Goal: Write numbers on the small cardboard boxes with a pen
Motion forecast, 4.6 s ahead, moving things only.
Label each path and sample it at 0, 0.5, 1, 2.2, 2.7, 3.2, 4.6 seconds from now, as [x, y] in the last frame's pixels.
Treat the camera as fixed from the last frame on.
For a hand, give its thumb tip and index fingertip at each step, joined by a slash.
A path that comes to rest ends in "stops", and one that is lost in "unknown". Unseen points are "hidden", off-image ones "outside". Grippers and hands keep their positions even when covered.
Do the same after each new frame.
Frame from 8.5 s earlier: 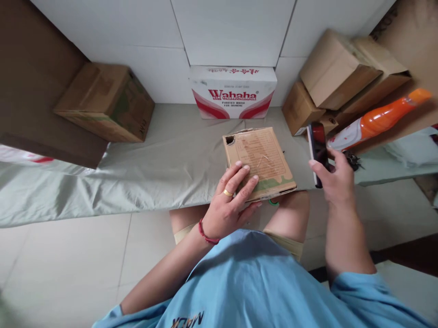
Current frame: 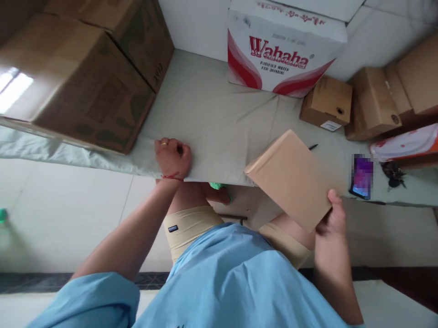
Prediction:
small plain taped cardboard box: [291, 179] [279, 214] [256, 208] [265, 201] [278, 210] [276, 206] [273, 205]
left hand: [183, 146]/[183, 149] [241, 209]/[243, 198] [224, 206]/[226, 190] [226, 206]/[230, 200] [241, 245]/[236, 194] unknown
right hand: [331, 190]/[323, 185] [327, 202]/[306, 194] [323, 208]/[302, 192] [311, 216]/[303, 200] [320, 217]/[304, 204] [336, 219]/[314, 205] [311, 234]/[319, 219]

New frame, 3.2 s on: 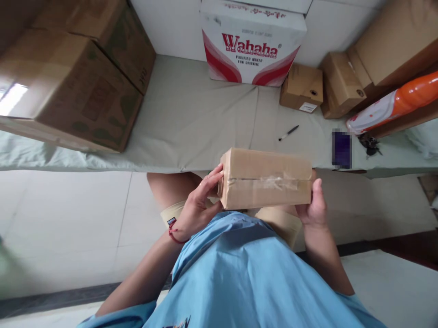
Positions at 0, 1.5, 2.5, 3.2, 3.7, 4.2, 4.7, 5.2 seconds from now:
small plain taped cardboard box: [266, 179] [260, 174] [250, 145] stops
black and white pen: [289, 133] [289, 133] [289, 133] [307, 113] [284, 100] [277, 99] [272, 95] [264, 90]
right hand: [316, 179]/[298, 172] [296, 195]/[303, 183] [301, 137]/[296, 135] [302, 104]/[311, 115] [271, 97]/[272, 103] [274, 102]/[271, 111] [272, 104]/[270, 112] [273, 106]/[270, 112]

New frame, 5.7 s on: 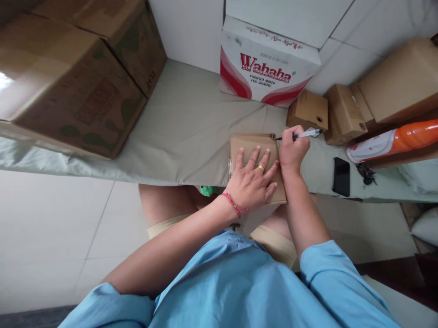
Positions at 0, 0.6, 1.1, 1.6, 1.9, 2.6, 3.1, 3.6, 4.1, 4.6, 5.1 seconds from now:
black smartphone: [342, 177] [342, 177] [342, 177] [342, 173] [339, 177] [316, 171] [291, 165] [288, 166] [329, 177] [342, 174] [344, 182]
black and white pen: [300, 135] [310, 142] [307, 159] [319, 168] stops
left hand: [275, 182]/[277, 162] [275, 183]/[278, 163] [275, 183]/[276, 164] [274, 183]/[276, 164] [274, 182]/[276, 164] [269, 176]/[270, 166] [260, 171]/[262, 165] [260, 171]/[262, 164] [260, 173]/[263, 164] [260, 172]/[262, 165] [265, 189]/[264, 175]
right hand: [288, 131]/[284, 137] [302, 135]/[297, 132] [306, 161]/[313, 154] [329, 175]/[348, 180] [328, 176]/[350, 181] [300, 176]/[320, 172] [269, 168]/[294, 162] [269, 170]/[294, 162] [316, 179]/[338, 179] [321, 172]/[330, 171] [281, 198]/[285, 181]

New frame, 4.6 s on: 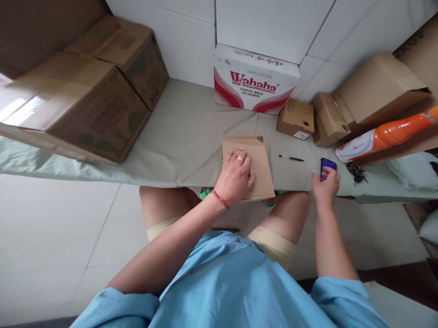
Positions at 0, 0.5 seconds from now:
left hand: [249, 170]/[251, 164] [254, 186]/[253, 173]
right hand: [310, 171]/[319, 169] [270, 194]/[276, 180]

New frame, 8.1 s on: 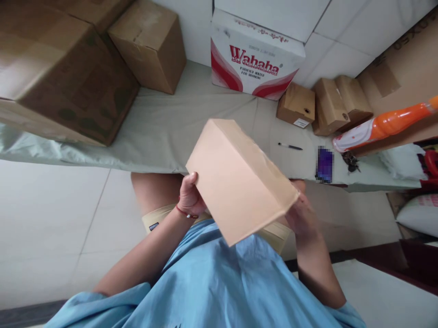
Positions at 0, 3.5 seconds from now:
long plain cardboard box: [240, 179] [263, 174]
left hand: [196, 172]/[214, 166] [274, 212]/[265, 191]

